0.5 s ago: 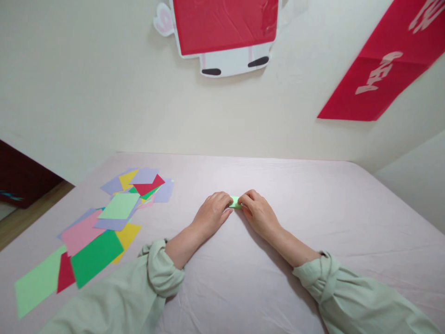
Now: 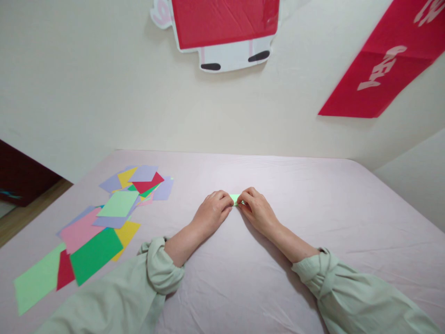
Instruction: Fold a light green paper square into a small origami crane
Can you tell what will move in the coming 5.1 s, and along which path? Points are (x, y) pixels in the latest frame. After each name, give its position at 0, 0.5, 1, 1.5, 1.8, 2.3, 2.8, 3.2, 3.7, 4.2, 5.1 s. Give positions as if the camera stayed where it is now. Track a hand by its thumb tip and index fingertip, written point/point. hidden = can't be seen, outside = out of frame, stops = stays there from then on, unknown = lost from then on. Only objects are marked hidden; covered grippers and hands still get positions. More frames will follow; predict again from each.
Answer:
left hand: (230, 209)/(234, 207) (232, 205)/(231, 206) (231, 205)/(232, 206) (229, 211)/(239, 207) (229, 214)/(237, 210) (230, 216)/(235, 211) (231, 217)/(236, 209) (232, 219)/(237, 209) (232, 219)/(237, 209) (229, 222)/(234, 214) (229, 218)/(237, 208)

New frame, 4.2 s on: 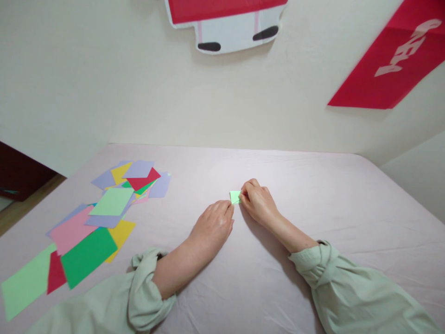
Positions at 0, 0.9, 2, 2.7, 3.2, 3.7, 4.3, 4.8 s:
left hand: (230, 221)/(235, 212) (230, 217)/(239, 206) (228, 216)/(238, 205) (231, 215)/(240, 205) (230, 215)/(239, 204) (229, 217)/(237, 205) (227, 217)/(236, 207) (221, 200)/(234, 188)
right hand: (244, 194)/(242, 196) (244, 194)/(242, 197) (244, 194)/(243, 197) (244, 194)/(243, 196) (248, 209)/(237, 203) (251, 207)/(244, 202) (250, 208)/(244, 203) (246, 208)/(239, 201)

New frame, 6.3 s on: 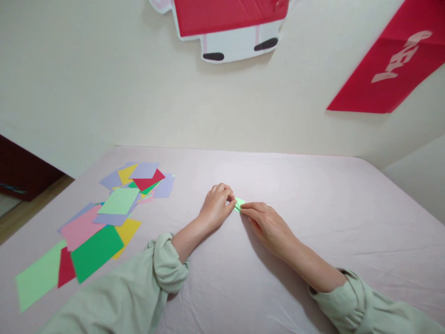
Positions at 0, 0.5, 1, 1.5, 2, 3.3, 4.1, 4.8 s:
left hand: (234, 200)/(233, 203) (235, 200)/(234, 202) (234, 199)/(234, 201) (230, 215)/(240, 208) (227, 218)/(240, 208) stops

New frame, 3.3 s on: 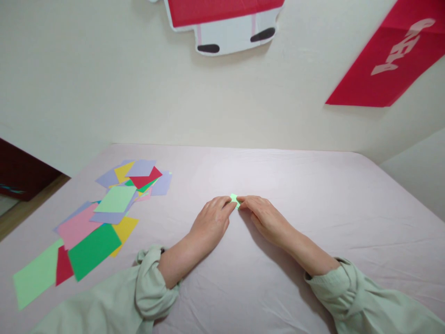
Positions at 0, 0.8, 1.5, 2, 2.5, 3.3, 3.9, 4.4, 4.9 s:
left hand: (224, 216)/(238, 206) (224, 217)/(239, 206) (224, 217)/(238, 206) (225, 216)/(238, 206) (222, 210)/(232, 201) (216, 209)/(230, 200) (216, 208)/(228, 201) (224, 217)/(240, 205) (226, 218)/(238, 209)
right hand: (256, 213)/(239, 210) (250, 210)/(237, 210) (248, 211)/(235, 210) (249, 213)/(237, 212) (248, 212)/(236, 212) (239, 209)/(233, 207) (248, 204)/(234, 192) (251, 204)/(237, 200) (249, 207)/(232, 203)

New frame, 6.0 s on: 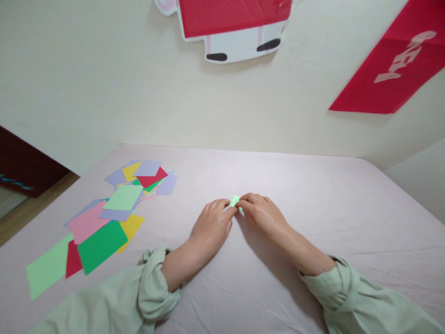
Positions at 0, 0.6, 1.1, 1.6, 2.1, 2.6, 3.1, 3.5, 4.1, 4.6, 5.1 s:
left hand: (228, 218)/(237, 211) (227, 216)/(239, 207) (234, 218)/(240, 210) (234, 220)/(240, 214) (227, 217)/(238, 207) (231, 215)/(236, 209) (236, 215)/(232, 211) (228, 202)/(227, 205) (228, 201)/(229, 204) (235, 220)/(242, 208) (233, 213)/(240, 209)
right hand: (244, 210)/(236, 208) (251, 213)/(239, 216) (254, 207)/(239, 205) (248, 210)/(234, 203) (254, 205)/(241, 199) (251, 206)/(238, 201) (245, 204)/(236, 193) (250, 200)/(242, 190) (247, 202)/(247, 201) (251, 206)/(244, 204) (251, 208)/(242, 207)

